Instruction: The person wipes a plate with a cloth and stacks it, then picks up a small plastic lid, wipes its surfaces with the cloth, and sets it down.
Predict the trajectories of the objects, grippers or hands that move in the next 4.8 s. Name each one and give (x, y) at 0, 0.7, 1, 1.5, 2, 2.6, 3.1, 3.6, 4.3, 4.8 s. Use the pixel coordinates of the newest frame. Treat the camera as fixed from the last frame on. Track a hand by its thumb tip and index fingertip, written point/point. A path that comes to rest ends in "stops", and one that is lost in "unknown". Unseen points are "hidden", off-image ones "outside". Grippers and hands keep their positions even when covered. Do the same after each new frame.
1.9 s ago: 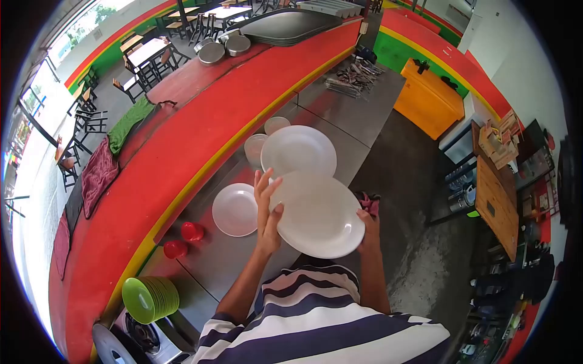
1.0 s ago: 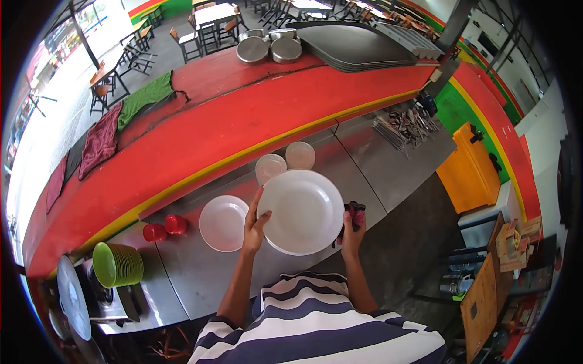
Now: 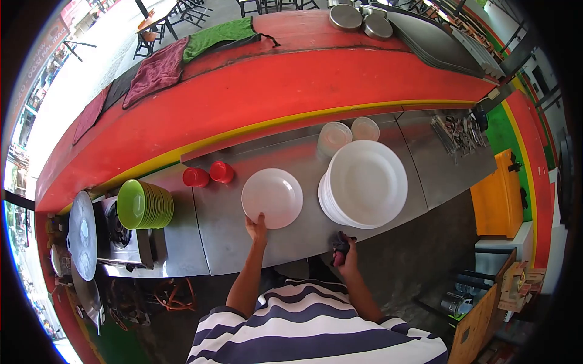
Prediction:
white plate: (272, 198) (252, 240) (256, 259) (242, 254) (237, 230) (241, 259) (210, 219) (250, 248) (223, 254) (221, 239)
pink and black cloth: (340, 249) (233, 245) (278, 243) (272, 246) (240, 241) (258, 226) (282, 261) (303, 253) (260, 245) (213, 256)
left hand: (261, 212)/(252, 206) (215, 228)/(227, 230) (229, 243)/(236, 245) (216, 237)/(221, 242) (209, 219)/(218, 221) (229, 232)/(236, 228) (163, 198)/(183, 197) (181, 238)/(203, 229) (185, 257)/(187, 264) (197, 238)/(210, 250)
right hand: (350, 236)/(343, 236) (227, 257)/(233, 235) (271, 242)/(294, 231) (268, 248)/(291, 236) (233, 251)/(249, 231) (252, 225)/(265, 209) (291, 258)/(289, 242) (322, 254)/(317, 237) (254, 251)/(262, 228) (212, 258)/(216, 238)

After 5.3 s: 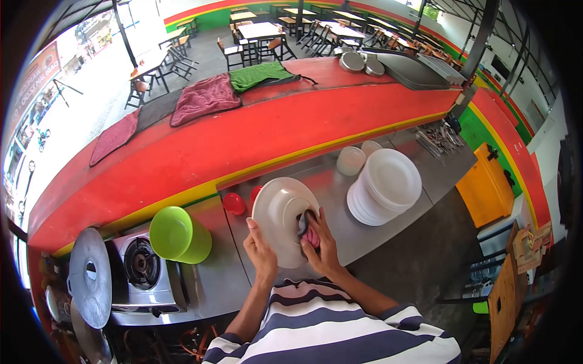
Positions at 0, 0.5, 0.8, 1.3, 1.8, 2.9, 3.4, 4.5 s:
white plate: (285, 221) (278, 254) (285, 241) (310, 232) (295, 233) (354, 228) (401, 189) (379, 189)
stack of white plates: (381, 189) (381, 189) (381, 189) (381, 189) (381, 189) (381, 189) (381, 189) (367, 198)
pink and black cloth: (308, 229) (277, 233) (307, 237) (298, 247) (328, 218) (399, 232) (430, 208) (405, 198)
left hand: (249, 221)/(266, 241) (256, 236)/(265, 257) (261, 237)/(269, 258) (283, 233)/(296, 242) (263, 230)/(263, 251) (324, 216)/(324, 213) (382, 172)/(372, 162) (365, 192)/(369, 190)
right hand: (305, 239)/(309, 214) (277, 244)/(275, 224) (303, 241)/(303, 227) (298, 261)/(293, 238) (329, 210)/(321, 206) (390, 233)/(393, 227) (423, 208)/(426, 204) (407, 192)/(400, 192)

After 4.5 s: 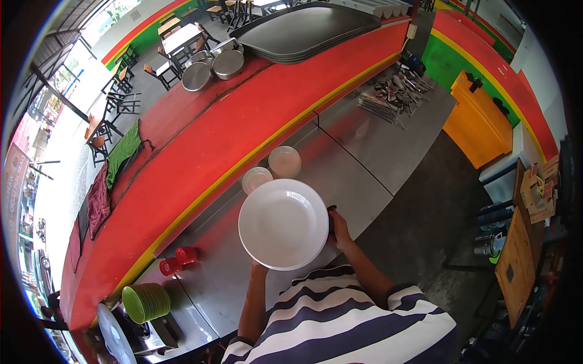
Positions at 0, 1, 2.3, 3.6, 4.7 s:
white plate: (283, 224) (283, 223) (256, 240) (220, 250) (223, 238)
stack of white plates: (283, 227) (291, 227) (286, 242) (250, 259) (244, 240)
right hand: (331, 211)/(324, 210) (326, 203)/(315, 208) (301, 209)/(292, 214) (258, 210)/(253, 218) (266, 215)/(263, 219)

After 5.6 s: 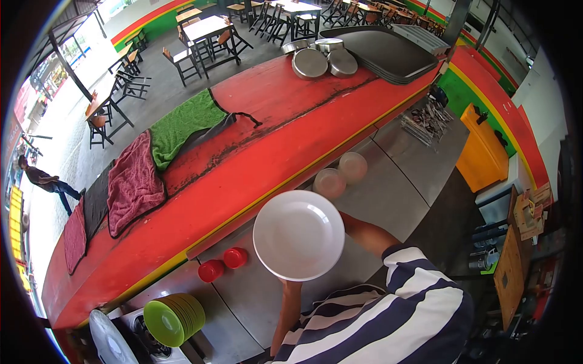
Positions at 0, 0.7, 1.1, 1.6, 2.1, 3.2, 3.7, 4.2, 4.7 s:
pink and black cloth: hidden hidden (320, 264) (337, 246) (378, 206) (384, 198) (394, 190) (404, 190) (404, 199)
small clear plastic lid: (330, 184) (330, 184) (330, 184) (330, 184) (330, 184) (311, 199) (383, 196) (398, 201) (395, 200)
left hand: (282, 262)/(283, 249) (260, 229)/(266, 218) (271, 256)/(278, 247) (323, 258)/(326, 256) (333, 180)/(323, 195) (311, 198)/(311, 194) (383, 196)/(383, 184) (398, 195)/(397, 182) (398, 197)/(395, 185)
right hand: (313, 195)/(311, 202) (328, 233)/(318, 239) (325, 242)/(316, 246) (342, 231)/(333, 235) (381, 193)/(375, 196) (385, 183)/(377, 186) (394, 204)/(392, 182) (403, 201)/(402, 180) (402, 215)/(402, 191)

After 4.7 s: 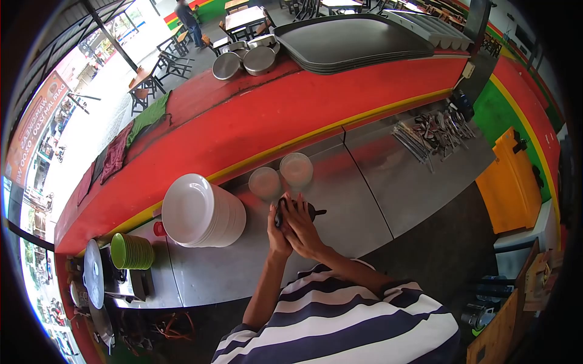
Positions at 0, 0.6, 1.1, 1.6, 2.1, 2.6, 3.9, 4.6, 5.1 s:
pink and black cloth: (290, 213) (285, 216) (293, 212) (285, 240) (262, 281) (276, 308) (257, 301) (271, 308) (299, 270)
small clear plastic lid: (283, 211) (285, 203) (288, 223) (287, 221) (263, 262) (271, 300) (247, 292) (257, 294) (300, 256)
left hand: (272, 207)/(288, 193) (266, 206)/(282, 195) (277, 212)/(296, 202) (273, 225)/(294, 221) (244, 253)/(268, 249) (260, 289)/(282, 289) (230, 281)/(253, 286) (239, 270)/(261, 274) (283, 254)/(280, 257)
right hand: (284, 230)/(283, 202) (283, 233)/(278, 207) (294, 215)/(301, 189) (282, 245)/(279, 236) (262, 278)/(267, 275) (275, 303)/(280, 303) (258, 296)/(260, 297) (288, 309)/(274, 304) (321, 246)/(309, 249)

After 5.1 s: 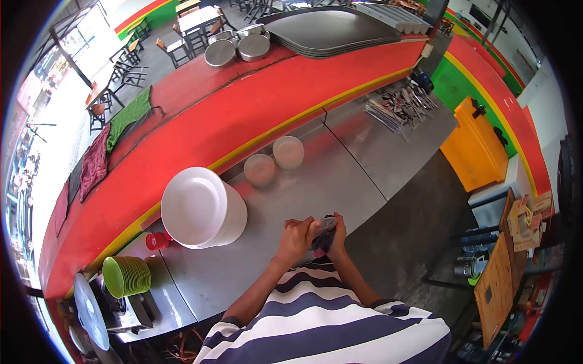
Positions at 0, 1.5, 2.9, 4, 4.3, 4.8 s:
pink and black cloth: (322, 241) (336, 210) (325, 207) (291, 206) (304, 204) (286, 200)
small clear plastic lid: (322, 226) (330, 189) (313, 199) (298, 201) (285, 207) (273, 212)
left hand: (317, 222)/(312, 228) (331, 182)/(328, 187) (307, 202)/(309, 203) (297, 209)/(296, 202) (295, 215)/(291, 206) (286, 221)/(280, 208)
right hand: (337, 213)/(327, 219) (331, 179)/(321, 189) (323, 183)/(315, 188) (301, 193)/(290, 203) (298, 194)/(297, 199) (281, 205)/(283, 194)

